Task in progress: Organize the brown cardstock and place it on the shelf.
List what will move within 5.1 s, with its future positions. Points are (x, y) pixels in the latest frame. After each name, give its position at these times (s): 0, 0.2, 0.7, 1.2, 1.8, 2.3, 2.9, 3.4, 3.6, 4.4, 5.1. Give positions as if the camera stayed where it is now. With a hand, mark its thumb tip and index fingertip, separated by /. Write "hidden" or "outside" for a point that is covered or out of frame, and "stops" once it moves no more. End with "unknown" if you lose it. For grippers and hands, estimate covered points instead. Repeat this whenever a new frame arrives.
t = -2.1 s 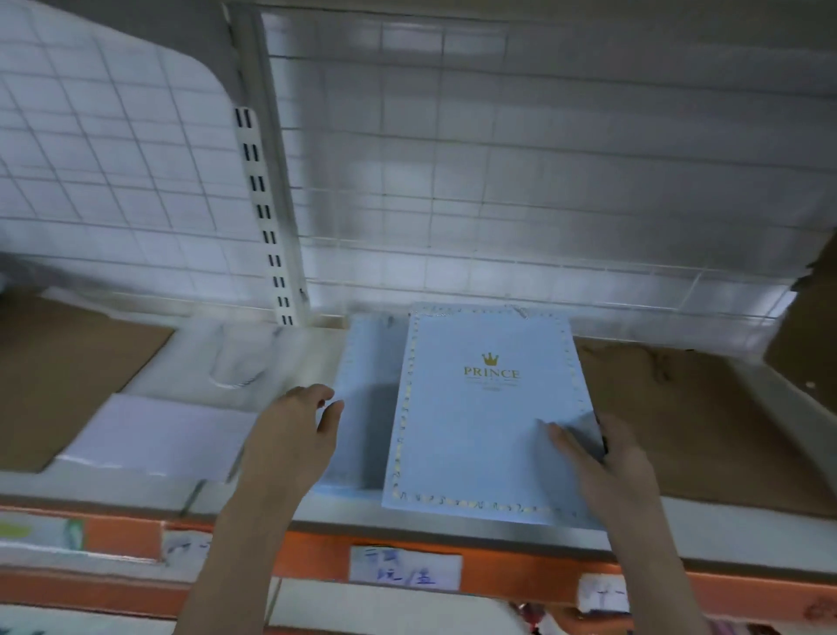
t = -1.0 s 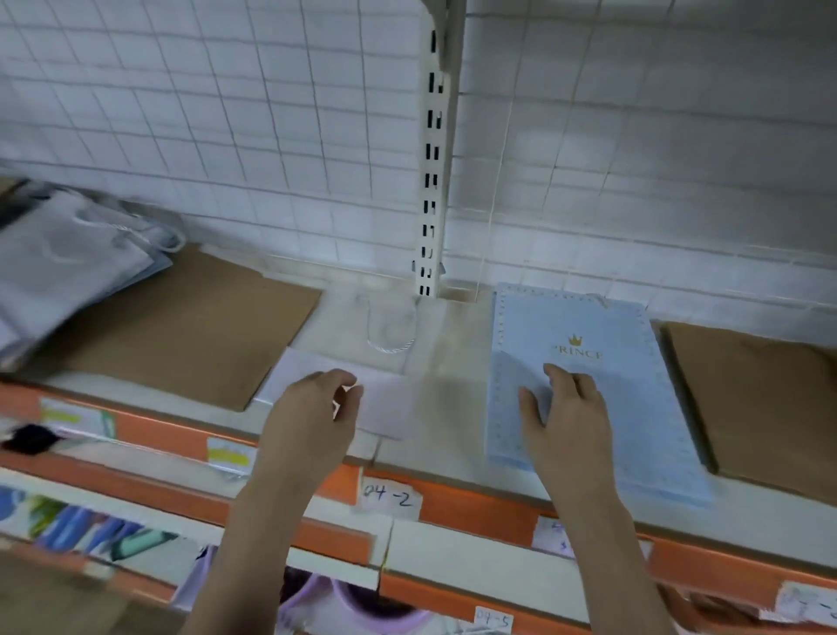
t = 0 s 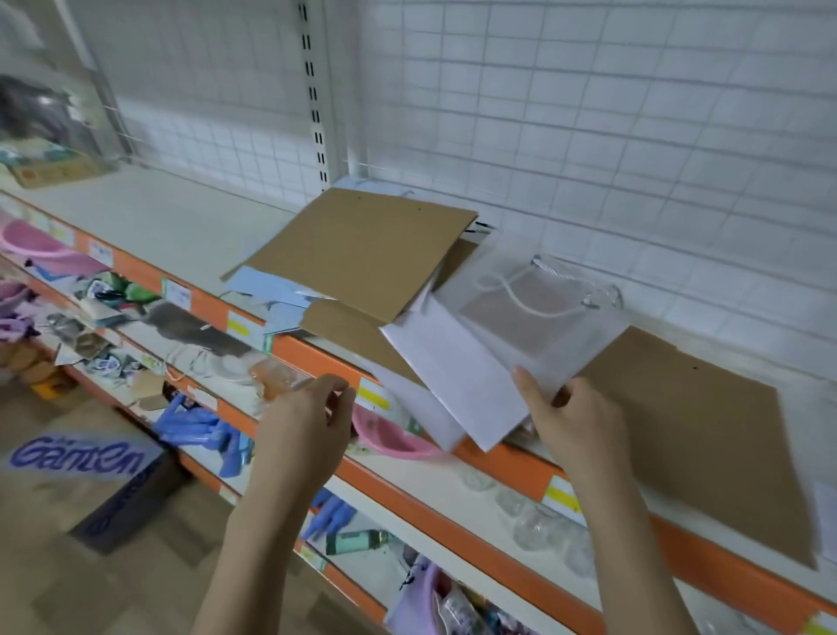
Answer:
translucent white gift bag: (510, 334) (501, 323) (538, 293) (493, 264) (471, 289) (520, 281) outside outside outside outside outside
flat brown paper bag without handle: (356, 249) (356, 249) (356, 249) (356, 249) (361, 265) (394, 250) (681, 381) (738, 407) (715, 396) outside outside
left hand: (346, 385)/(348, 385) (354, 341)/(357, 347) (393, 276)/(399, 282) (332, 231)/(329, 227) (333, 238)/(295, 229) (348, 218)/(326, 224) (589, 319)/(548, 325) (649, 338)/(610, 334) (639, 330)/(604, 328) (765, 361)/(713, 361) outside
right hand: (519, 369)/(550, 400) (518, 364)/(559, 374) (590, 318)/(628, 302) (548, 296)/(588, 282) (510, 316)/(555, 313) (537, 317)/(576, 305) outside outside outside outside outside

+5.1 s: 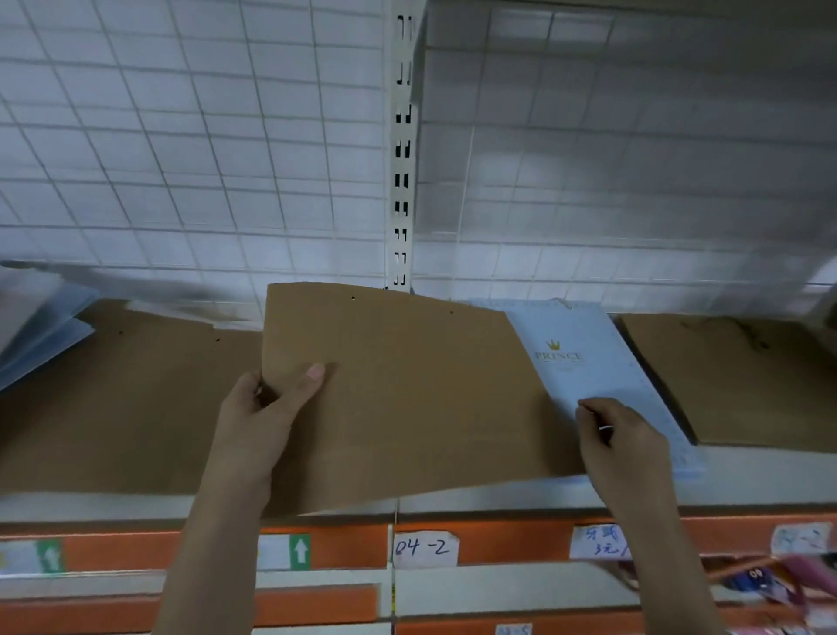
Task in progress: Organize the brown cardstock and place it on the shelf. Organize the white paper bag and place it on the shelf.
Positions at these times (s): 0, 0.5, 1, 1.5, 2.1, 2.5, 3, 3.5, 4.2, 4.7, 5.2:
flat brown paper bag without handle: (412, 397) (526, 380) (734, 378) (712, 389) (701, 357) stops
translucent white gift bag: outside outside outside outside outside outside outside outside outside outside (77, 323)
left hand: (320, 365)/(304, 369) (480, 341)/(456, 343) (725, 352)/(675, 327) (698, 361)/(665, 357) (449, 401)/(437, 410) outside outside outside outside outside outside
right hand: (583, 410)/(579, 404) (714, 395)/(705, 412) outside outside (625, 399)/(623, 389) (304, 467)/(309, 454) (60, 440)/(76, 430) outside outside/(50, 385) outside/(42, 369) (78, 366)/(114, 358)

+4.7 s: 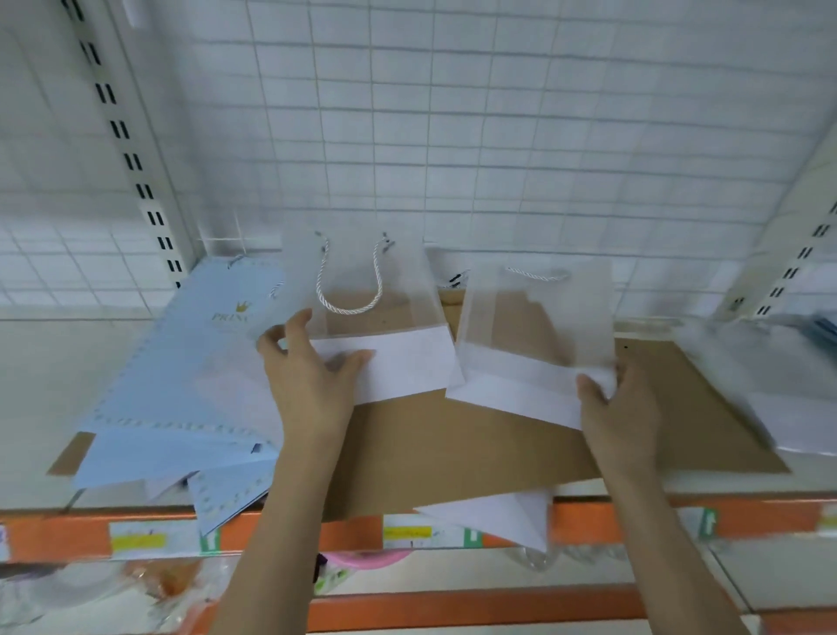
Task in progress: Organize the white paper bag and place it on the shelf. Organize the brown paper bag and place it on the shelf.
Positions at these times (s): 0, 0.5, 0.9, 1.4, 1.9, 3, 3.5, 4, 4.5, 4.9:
translucent white gift bag: (536, 343) (572, 331) (711, 333) (795, 383) (781, 385) hidden hidden hidden hidden hidden
translucent white gift bag: (369, 318) (406, 325) (572, 338) (674, 359) (695, 374) (815, 392) (804, 389) stops
flat brown paper bag without handle: (451, 439) (451, 439) (451, 439) (451, 439) (451, 439) (451, 439) (457, 592) (511, 584) (571, 507) (569, 501)
left hand: (373, 352)/(312, 309) (384, 320)/(358, 328) (548, 339)/(531, 331) (632, 353)/(634, 349) (654, 365)/(653, 353) (775, 393)/(748, 387) (674, 419)/(611, 411) (648, 469)/(629, 415) (658, 427)/(648, 401) (429, 402)/(381, 381)
right hand: (585, 375)/(607, 368) (621, 366)/(634, 359) (780, 359)/(789, 344) outside outside outside (819, 387)/(801, 377) (709, 483)/(683, 446) (722, 461)/(732, 446) (727, 449)/(726, 430)

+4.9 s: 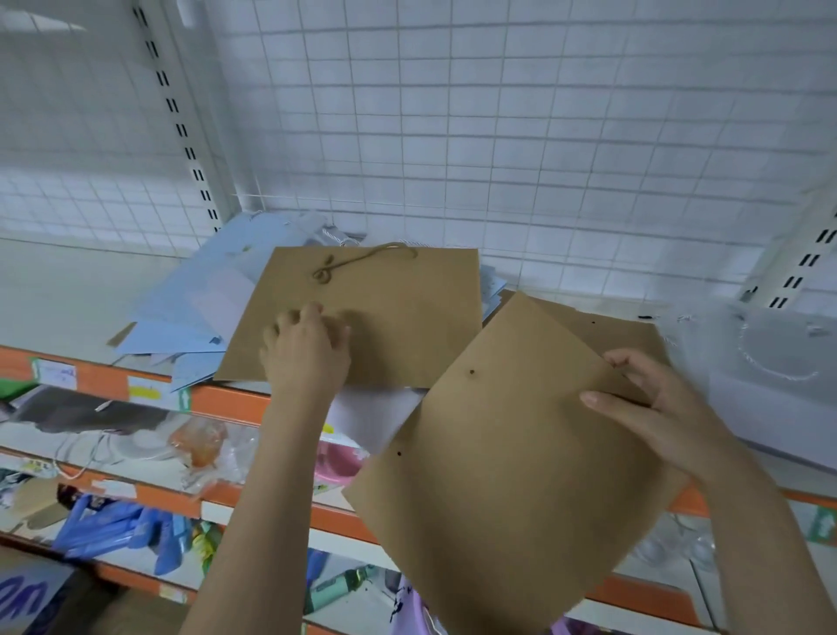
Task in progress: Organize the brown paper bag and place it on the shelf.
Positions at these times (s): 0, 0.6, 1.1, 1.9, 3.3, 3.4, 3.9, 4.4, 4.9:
flat brown paper bag without handle: (517, 465) (455, 478) (501, 474) outside outside outside outside outside outside
brown paper bag with rope handle: (366, 314) (364, 314) (389, 316) (687, 300) (827, 306) outside outside outside outside
left hand: (341, 324)/(311, 305) (345, 332)/(251, 332) (329, 334)/(303, 338) (625, 370)/(639, 365) (722, 341)/(714, 335) (778, 340)/(775, 336) outside outside outside
right hand: (578, 395)/(581, 378) (538, 406)/(528, 395) (568, 394)/(563, 387) outside outside outside outside outside outside

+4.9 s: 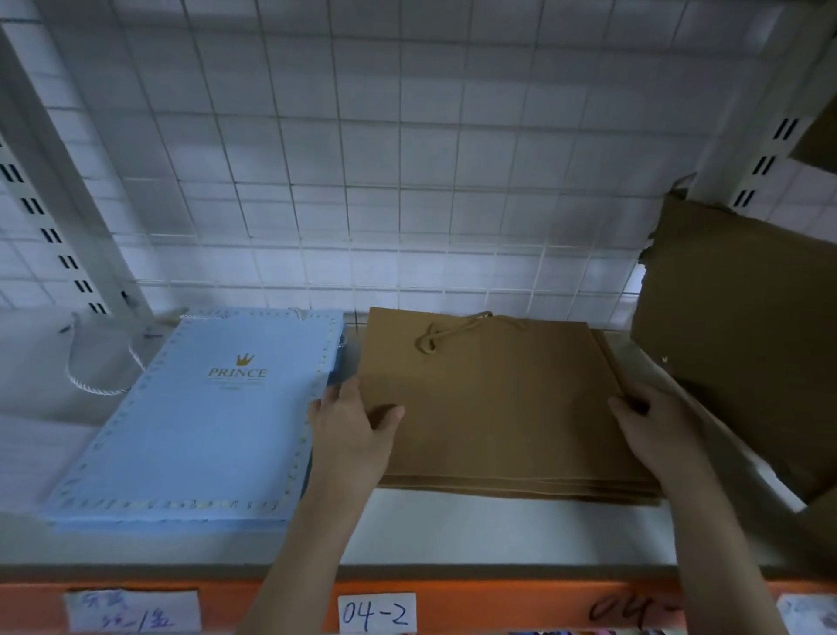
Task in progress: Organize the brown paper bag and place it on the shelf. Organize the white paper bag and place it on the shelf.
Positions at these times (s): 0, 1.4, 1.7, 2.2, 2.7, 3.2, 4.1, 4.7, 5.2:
brown paper bag with rope handle: (490, 397) (346, 372) stops
left hand: (397, 402)/(371, 379) outside outside outside outside outside outside outside outside
right hand: (612, 396)/(610, 387) (3, 440)/(16, 428) outside outside outside outside outside outside outside

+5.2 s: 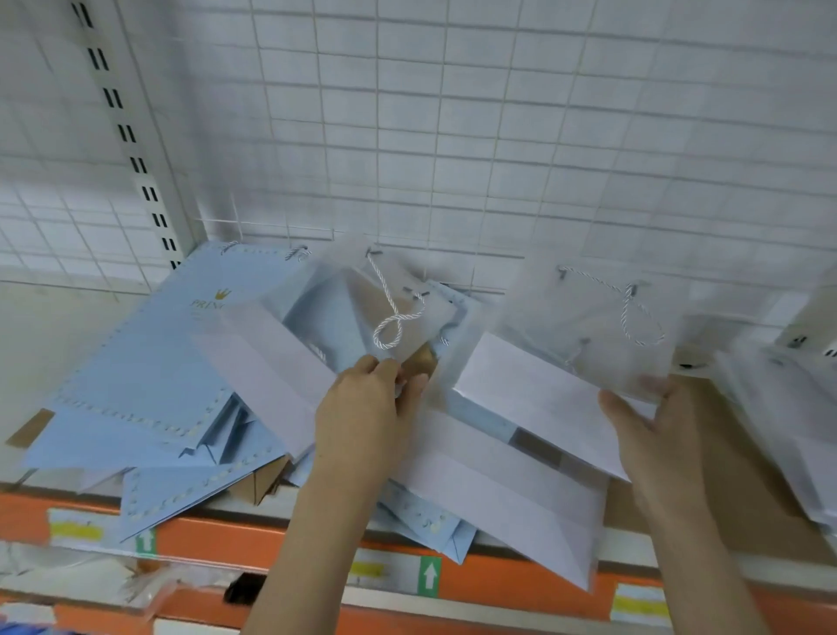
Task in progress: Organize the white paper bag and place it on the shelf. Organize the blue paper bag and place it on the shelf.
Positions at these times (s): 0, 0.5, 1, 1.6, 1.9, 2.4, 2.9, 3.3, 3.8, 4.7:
translucent white gift bag: (575, 367) (633, 375) outside outside outside outside outside hidden hidden hidden
translucent white gift bag: (490, 452) (518, 432) (664, 387) (787, 440) (819, 434) (818, 448) (798, 434) stops
translucent white gift bag: (314, 340) (314, 340) (314, 340) (314, 340) (314, 340) (314, 340) (314, 340) (314, 340) (314, 340) (372, 372)
blue PRINCE paper bag: hidden (452, 386) (452, 386) (452, 386) (452, 386) (452, 386) (452, 386) (452, 386) (452, 386) (467, 404)
left hand: (421, 368)/(397, 375) (482, 383)/(457, 363) (610, 385)/(628, 384) (775, 448)/(786, 452) (821, 416)/(791, 405) (820, 441)/(756, 415) (811, 434)/(764, 434) (597, 418)/(582, 416) (351, 413)/(351, 418) (341, 333)/(274, 320)
right hand: (601, 390)/(625, 373) (652, 402)/(683, 384) outside outside outside outside outside (717, 440)/(702, 428) (524, 421)/(519, 416) (500, 398)/(530, 443)

